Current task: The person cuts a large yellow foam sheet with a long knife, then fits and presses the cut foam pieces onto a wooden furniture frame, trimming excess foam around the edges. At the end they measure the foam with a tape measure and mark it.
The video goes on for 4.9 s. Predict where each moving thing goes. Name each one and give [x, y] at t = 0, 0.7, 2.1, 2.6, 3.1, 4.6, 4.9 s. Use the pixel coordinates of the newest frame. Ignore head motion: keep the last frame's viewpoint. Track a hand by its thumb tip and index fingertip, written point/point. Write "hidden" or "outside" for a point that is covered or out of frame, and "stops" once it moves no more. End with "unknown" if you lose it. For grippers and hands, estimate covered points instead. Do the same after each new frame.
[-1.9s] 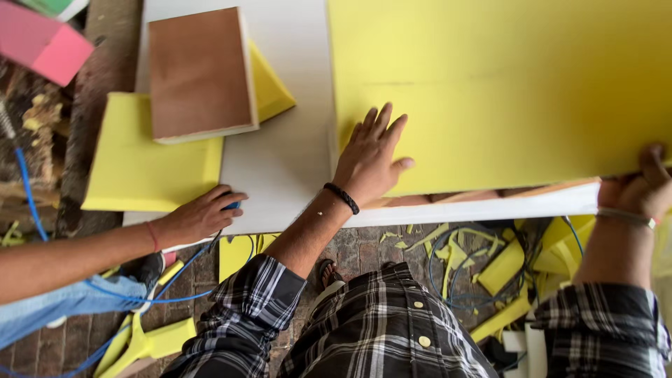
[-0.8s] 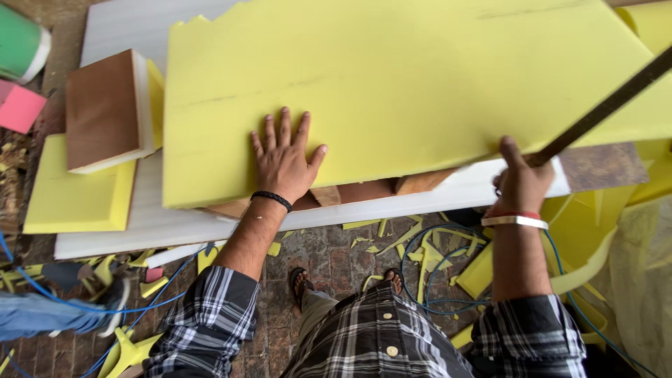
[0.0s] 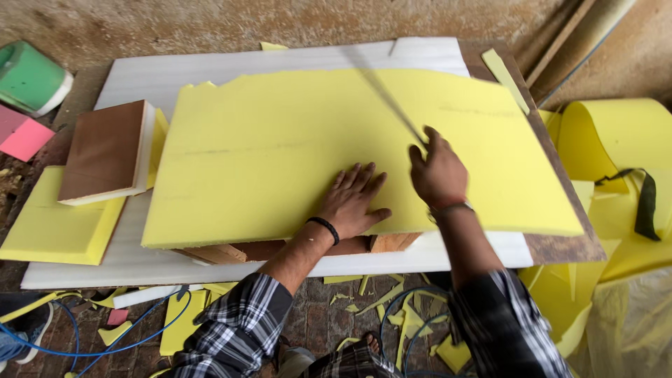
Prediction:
large yellow foam sheet: [352, 155] [298, 180] stops
long metal knife blade: [386, 97] [391, 109] [463, 237] [451, 187] [451, 200] [445, 244] [446, 339]
left hand: [385, 210]/[378, 170] [287, 163]/[265, 131] [414, 159]/[413, 131] [424, 204]/[415, 165] [421, 205]/[414, 166] [417, 210]/[412, 170] [413, 214]/[407, 174]
right hand: [414, 153]/[430, 135] [420, 161]/[419, 156] [484, 317]/[484, 283] [464, 243]/[467, 220] [465, 261]/[467, 237] [451, 270]/[450, 245] outside

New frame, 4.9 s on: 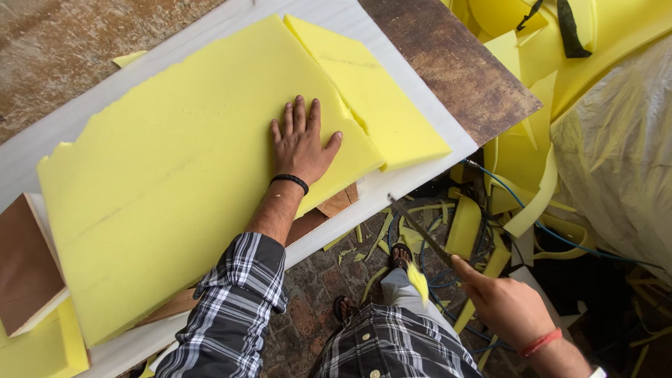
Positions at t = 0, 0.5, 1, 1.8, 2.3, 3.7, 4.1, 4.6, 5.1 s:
long metal knife blade: [422, 231] [423, 127] [487, 46] [140, 249] outside [380, 173] [362, 184] [365, 180] [364, 161]
rectangular yellow foam offcut: [373, 97] [373, 97] [401, 9] outside outside outside stops
left hand: [337, 136]/[313, 100] [340, 152]/[316, 118] [337, 155]/[313, 125] [191, 367]/[190, 342] outside [360, 164]/[374, 136] [363, 165]/[378, 136] [363, 164]/[378, 135] [308, 191]/[325, 161]
right hand: [472, 281]/[461, 248] [413, 147]/[401, 150] [454, 67]/[443, 65] [200, 316]/[198, 318] outside [339, 214]/[328, 218] [332, 214]/[320, 220] [328, 215]/[316, 225] [313, 222]/[301, 234]

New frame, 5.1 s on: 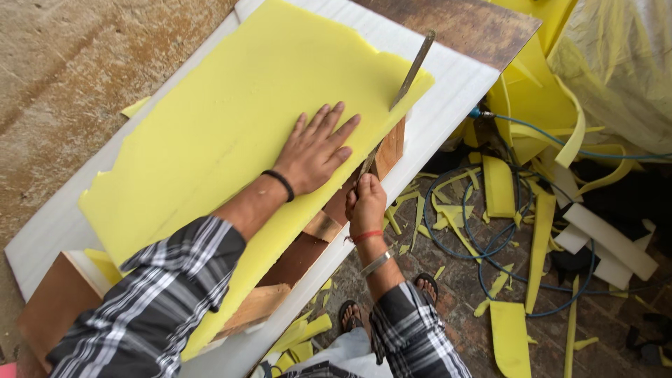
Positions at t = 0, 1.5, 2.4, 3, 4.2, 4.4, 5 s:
large yellow foam sheet: [252, 147] [252, 147] [252, 147] [252, 147] [252, 147] [252, 147] [235, 157]
long metal knife blade: [395, 105] [299, 218] [245, 321] [245, 309] [428, 197] [418, 130] [302, 6]
wooden furniture frame with white padding: [320, 226] [320, 226] [320, 226] [320, 226] [320, 226] [320, 226] [300, 224]
left hand: [351, 146]/[359, 112] [257, 252]/[262, 217] [265, 255]/[269, 214] [253, 239]/[260, 195] [331, 224]/[291, 167] [372, 185]/[338, 120] [349, 144]/[345, 87]
right hand: [361, 186]/[353, 202] [273, 295]/[266, 311] [237, 346]/[226, 362] [224, 365]/outside [437, 279]/[425, 291] [433, 214]/[422, 223] [330, 43]/[338, 46]

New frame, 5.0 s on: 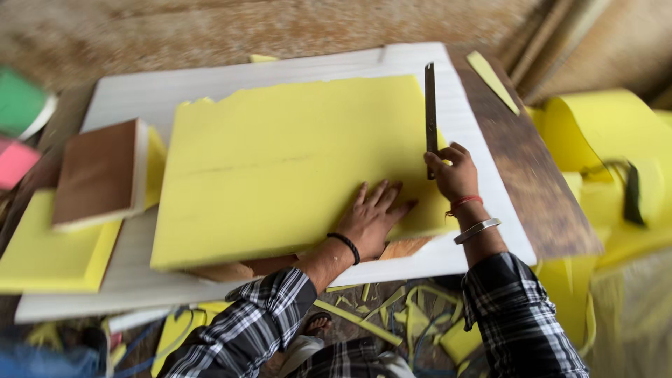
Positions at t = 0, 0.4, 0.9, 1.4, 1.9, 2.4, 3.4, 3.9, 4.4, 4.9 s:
large yellow foam sheet: [299, 168] [286, 170] [344, 180] [376, 191] [217, 251] [216, 241] [205, 145] [220, 152] [204, 147] [199, 148]
long metal knife blade: [430, 118] [401, 100] [531, 168] [488, 240] [415, 247] [341, 135] [230, 199] [237, 217] [229, 218] [230, 225]
wooden furniture frame with white padding: [299, 260] [288, 259] [344, 296] [408, 339] [285, 213] [291, 208] [288, 181] stops
left hand: [380, 235]/[411, 198] [361, 227]/[383, 204] [363, 274]/[399, 290] [307, 313]/[331, 302] [241, 279]/[221, 256] [231, 251]/[228, 228] [185, 210]/[152, 216] [187, 219]/[153, 218] [175, 223]/[138, 229] [171, 224]/[133, 230]
right hand: [428, 156]/[432, 161] [406, 140]/[408, 146] [475, 233]/[471, 228] [441, 335]/[436, 338] [420, 248]/[421, 255] [370, 213]/[368, 222] [306, 213]/[298, 200] [303, 229]/[278, 214] [266, 219]/[245, 211] [269, 225]/[244, 217]

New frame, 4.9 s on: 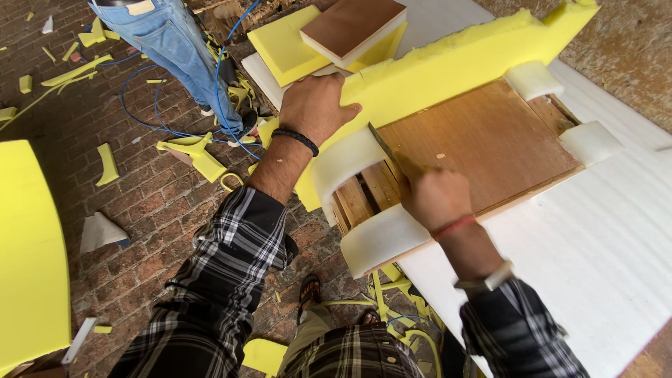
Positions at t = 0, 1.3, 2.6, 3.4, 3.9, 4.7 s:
large yellow foam sheet: [430, 79] [418, 73] [305, 134] [297, 164] [241, 170] [241, 170]
long metal knife blade: [386, 150] [392, 166] [355, 189] [350, 204] [349, 214] [348, 227]
curved yellow foam offcut: hidden [344, 112] [356, 109] [374, 106] [363, 105] [344, 105]
left hand: [357, 110]/[336, 89] [360, 113]/[340, 93] [318, 132]/[298, 95] [322, 153]/[311, 137] [316, 152]/[306, 137] [303, 149]/[293, 135]
right hand: [408, 181]/[400, 157] [412, 195]/[411, 183] [370, 237]/[375, 215] [369, 256]/[369, 227] [368, 269]/[369, 237] [368, 272]/[367, 242]

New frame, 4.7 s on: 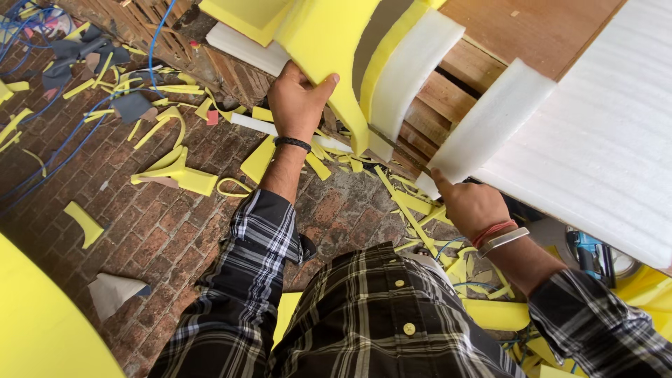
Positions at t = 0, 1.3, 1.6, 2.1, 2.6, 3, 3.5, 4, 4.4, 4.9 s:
large yellow foam sheet: [404, 29] [404, 29] [404, 29] outside outside outside outside outside outside outside
long metal knife blade: [399, 150] [403, 182] [394, 132] [532, 45] outside outside outside outside [604, 117] [580, 112]
wooden furniture frame with white padding: [499, 53] [499, 53] [499, 53] [528, 46] [497, 55] [461, 67] [470, 67] [455, 71] [484, 39] [455, 47]
curved yellow foam offcut: [328, 44] [264, 63] [247, 114] [268, 154] [268, 154] [268, 154] hidden hidden hidden hidden
left hand: [335, 75]/[318, 65] [266, 97]/[247, 88] [282, 111]/[244, 94] [409, 68]/[388, 37] [408, 50]/[382, 37] [324, 90]/[328, 94] outside outside [619, 57]/[632, 3] [580, 72]/[586, 35]
right hand: [438, 182]/[423, 157] [457, 216]/[432, 193] [464, 200]/[452, 171] [557, 147]/[557, 126] [652, 12]/[639, 20] outside outside [655, 169]/[649, 163] [588, 168]/[578, 154] [565, 158]/[556, 143]

